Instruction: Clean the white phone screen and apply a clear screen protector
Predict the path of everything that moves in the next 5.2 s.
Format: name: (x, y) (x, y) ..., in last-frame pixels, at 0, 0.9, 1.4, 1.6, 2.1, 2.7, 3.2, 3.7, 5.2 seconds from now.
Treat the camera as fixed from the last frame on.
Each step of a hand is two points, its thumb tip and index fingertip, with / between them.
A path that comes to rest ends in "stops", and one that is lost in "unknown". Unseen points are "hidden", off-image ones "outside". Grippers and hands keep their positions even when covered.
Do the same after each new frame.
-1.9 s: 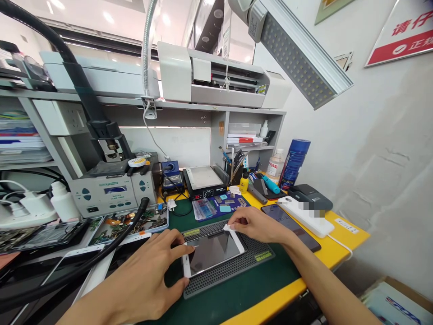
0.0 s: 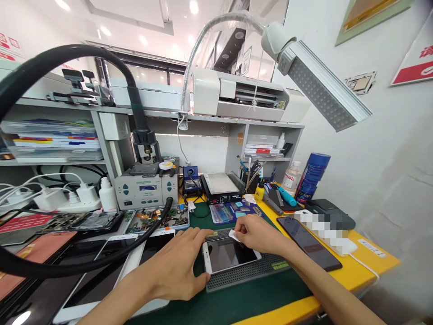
white cleaning wipe: (234, 235) (205, 243) (202, 253) (202, 256) (204, 264) (206, 268) (213, 269) (221, 268) (251, 261)
left hand: (205, 277)/(215, 235) (205, 275)/(211, 236) (205, 274)/(203, 256) (202, 276)/(202, 260) (195, 274)/(206, 260) (205, 282)/(210, 255) (208, 276)/(212, 252) (208, 274)/(211, 248) (211, 271)/(214, 247)
right hand: (238, 233)/(241, 239) (211, 241)/(216, 249) (209, 252)/(212, 259) (210, 253)/(211, 261) (212, 260)/(210, 268) (213, 264)/(217, 275) (223, 267)/(228, 270) (228, 265)/(234, 266) (253, 261)/(257, 262)

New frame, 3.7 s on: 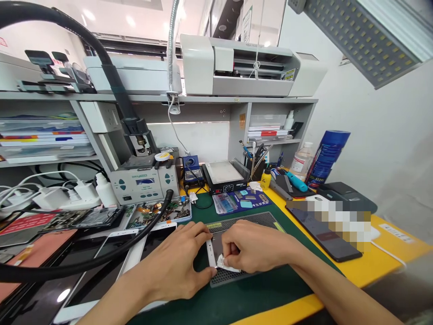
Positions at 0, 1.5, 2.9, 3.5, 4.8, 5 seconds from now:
white cleaning wipe: (225, 264) (258, 255) (269, 233) (258, 223) (212, 234) (213, 236)
left hand: (212, 270)/(215, 242) (214, 267)/(218, 241) (215, 266)/(218, 239) (215, 267)/(218, 240) (212, 271)/(212, 222) (212, 270)/(213, 224)
right hand: (233, 260)/(239, 262) (261, 255)/(266, 255) (268, 234)/(270, 232) (258, 222)/(260, 223) (214, 233)/(216, 234) (213, 236)/(216, 235)

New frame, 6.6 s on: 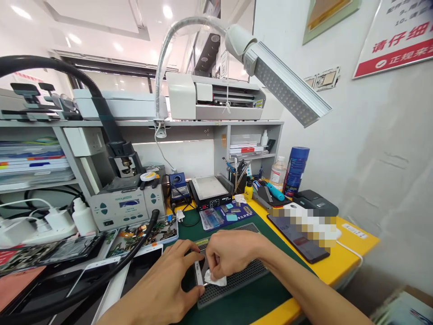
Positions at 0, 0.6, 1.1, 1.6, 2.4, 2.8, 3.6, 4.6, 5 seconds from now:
white cleaning wipe: (215, 279) (266, 252) hidden hidden hidden hidden hidden (270, 240) (267, 240)
clear screen protector: (223, 260) (223, 260) (222, 261) (223, 257) (220, 252) (218, 252) (206, 185) stops
left hand: (198, 287)/(207, 269) (200, 287)/(207, 260) (200, 293)/(207, 262) (211, 277)/(206, 260) (191, 276)/(197, 231) (187, 271)/(193, 226) (188, 272)/(195, 241) (192, 272)/(200, 251) (194, 275)/(201, 258)
right hand: (216, 279)/(217, 278) (266, 251)/(267, 252) (257, 267)/(237, 234) (262, 273)/(236, 238) (256, 270)/(234, 231) (247, 265)/(229, 232) (210, 194)/(216, 184) (249, 216)/(253, 220) (268, 240)/(269, 238)

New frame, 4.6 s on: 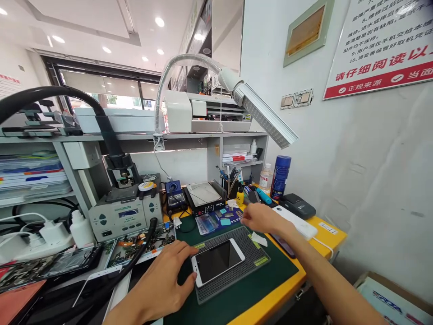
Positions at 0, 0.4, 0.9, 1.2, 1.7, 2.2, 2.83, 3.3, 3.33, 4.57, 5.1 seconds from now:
white cleaning wipe: (259, 239) (256, 240) (239, 238) (231, 236) (235, 243) (242, 256) (209, 274) (193, 282) (193, 282) (214, 247) (224, 245)
left hand: (193, 272)/(199, 254) (195, 274)/(200, 259) (188, 277)/(197, 255) (188, 279)/(196, 257) (189, 279)/(197, 256) (190, 280)/(198, 256) (183, 275)/(198, 256) (180, 272)/(197, 254) (180, 272)/(197, 254) unknown
right hand: (241, 220)/(244, 223) (257, 240)/(258, 238) (237, 237)/(239, 241) (229, 236)/(230, 240) (235, 240)/(234, 246) (243, 254)/(244, 265) (217, 277)/(210, 282) (205, 281)/(201, 292) (205, 280)/(201, 291) (218, 251)/(218, 253) unknown

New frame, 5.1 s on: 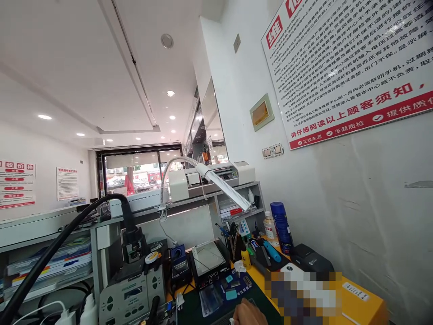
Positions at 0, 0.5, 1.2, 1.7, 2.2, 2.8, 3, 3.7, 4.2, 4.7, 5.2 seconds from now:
white cleaning wipe: outside (233, 322) outside outside outside outside outside outside outside outside outside

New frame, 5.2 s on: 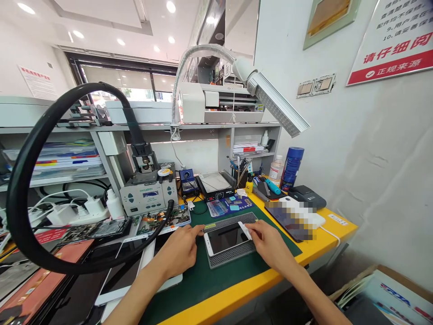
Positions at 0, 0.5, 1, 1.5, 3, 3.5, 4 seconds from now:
white cleaning wipe: (246, 231) (227, 236) (237, 239) (238, 223) (208, 245) (244, 236) (245, 230)
right hand: (250, 229)/(243, 226) (237, 252)/(226, 240) (243, 241)/(231, 238) (246, 227)/(238, 225) (214, 266)/(206, 249) (255, 246)/(243, 235) (259, 245)/(242, 232)

